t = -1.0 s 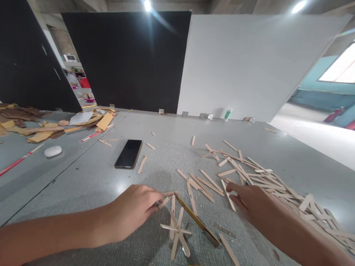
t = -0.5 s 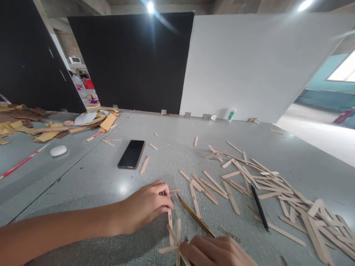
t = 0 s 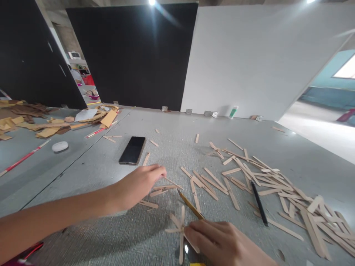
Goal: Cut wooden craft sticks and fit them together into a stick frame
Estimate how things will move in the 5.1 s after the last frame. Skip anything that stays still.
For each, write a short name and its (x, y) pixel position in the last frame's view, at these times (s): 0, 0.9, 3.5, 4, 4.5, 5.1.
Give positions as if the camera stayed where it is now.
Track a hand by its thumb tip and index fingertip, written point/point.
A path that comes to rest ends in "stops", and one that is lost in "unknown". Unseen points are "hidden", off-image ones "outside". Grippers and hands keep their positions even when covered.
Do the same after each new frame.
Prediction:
star-shaped craft stick assembly: (181, 231) (177, 229) (181, 214) (181, 209) (185, 203) (186, 203)
slotted wooden craft stick: (172, 182) (187, 223) (156, 200) (157, 196) (166, 187) (169, 191)
left hand: (155, 177)/(166, 183) (192, 215)/(189, 224) (181, 229)/(167, 221) (179, 206)/(169, 209) (172, 183)/(172, 191) (172, 185)/(171, 197)
right hand: (194, 247)/(184, 242) (170, 241)/(185, 240) unknown

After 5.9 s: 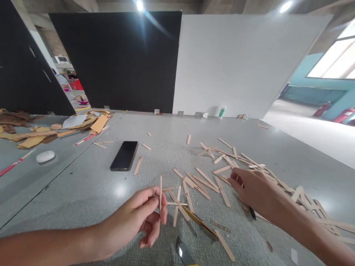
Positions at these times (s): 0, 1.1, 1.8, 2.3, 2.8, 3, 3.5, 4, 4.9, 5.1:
slotted wooden craft stick: (161, 196) (141, 164) (144, 168) (146, 170) (156, 182) (161, 189) (163, 188) (164, 193) (165, 199) (167, 204)
notched wooden craft stick: hidden hidden hidden hidden (200, 172) (184, 180) (182, 177) (183, 174) (182, 180) (182, 180)
left hand: (164, 196)/(164, 210) (144, 166)/(147, 174) (146, 173)/(149, 179) (148, 175)/(152, 181) (158, 188)/(160, 198) (162, 196)/(162, 206) (162, 196)/(163, 206) (166, 196)/(166, 210) (169, 200)/(168, 218) (174, 204)/(169, 222)
right hand: (229, 176)/(236, 187) (194, 179)/(190, 185) (200, 156)/(197, 162) (223, 191)/(226, 190) (209, 177)/(213, 189) (191, 181)/(194, 192) (188, 179)/(190, 189) (190, 173)/(192, 186) (190, 177)/(190, 187) (190, 177)/(190, 187)

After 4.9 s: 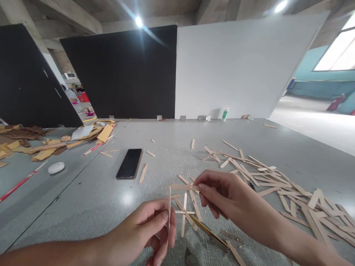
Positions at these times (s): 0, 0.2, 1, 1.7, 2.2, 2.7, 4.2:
slotted wooden craft stick: (170, 208) (172, 213) (172, 219) (164, 207) (165, 206) (168, 206) (168, 214)
notched wooden craft stick: (186, 188) (186, 188) (188, 194) (185, 201) (181, 209) (182, 213) (175, 211)
left hand: (174, 209)/(174, 229) (179, 213)/(175, 233) (178, 218)/(178, 230) (174, 207)/(173, 219) (172, 211)/(175, 208) (174, 222)/(178, 201) (173, 211)/(173, 227)
right hand: (194, 184)/(195, 195) (194, 185)/(194, 195) (192, 186)/(194, 199) (190, 193)/(192, 206) (191, 214)/(190, 224) (190, 213)/(187, 222) (184, 205)/(184, 227)

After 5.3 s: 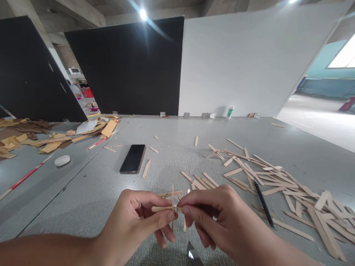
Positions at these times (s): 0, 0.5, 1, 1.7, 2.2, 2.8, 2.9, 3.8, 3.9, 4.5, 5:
slotted wooden craft stick: (173, 209) (176, 210) (183, 215) (181, 206) (182, 225) (173, 218) (171, 214) (150, 176) (148, 172) (149, 172) (154, 182)
notched wooden craft stick: (171, 209) (173, 209) (176, 217) (175, 216) (180, 221) (170, 215) (173, 215) (153, 178) (151, 173) (153, 173) (153, 182)
left hand: (180, 212)/(179, 219) (183, 217)/(182, 209) (176, 207)/(177, 192) (180, 235)/(172, 213) (185, 237)/(185, 219) (176, 203)/(184, 222) (169, 192)/(184, 222) (148, 166)/(159, 175) (146, 164)/(157, 171) (146, 165)/(156, 172) (156, 171)/(163, 184)
right hand: (182, 205)/(185, 232) (185, 201)/(181, 215) (186, 196)/(185, 213) (188, 192)/(188, 206) (185, 201)/(184, 214) (218, 157)/(215, 164) (215, 159)/(213, 165) (243, 151)/(240, 158) (233, 157)/(231, 163) (164, 191)/(162, 183) (167, 185)/(166, 178)

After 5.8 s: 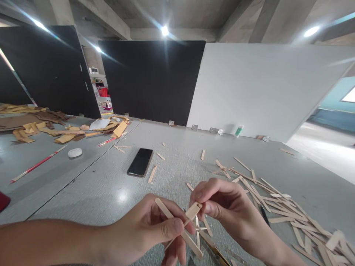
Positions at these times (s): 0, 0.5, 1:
slotted wooden craft stick: (180, 228) (192, 243) hidden
notched wooden craft stick: (179, 228) (175, 237) (170, 242)
wooden craft stick with a cut notch: (194, 211) (203, 247) (208, 259)
left hand: (188, 220)/(194, 239) (199, 244)/outside (211, 265)/outside
right hand: (201, 206)/(201, 205) (208, 240)/(214, 230) (214, 262)/(219, 248)

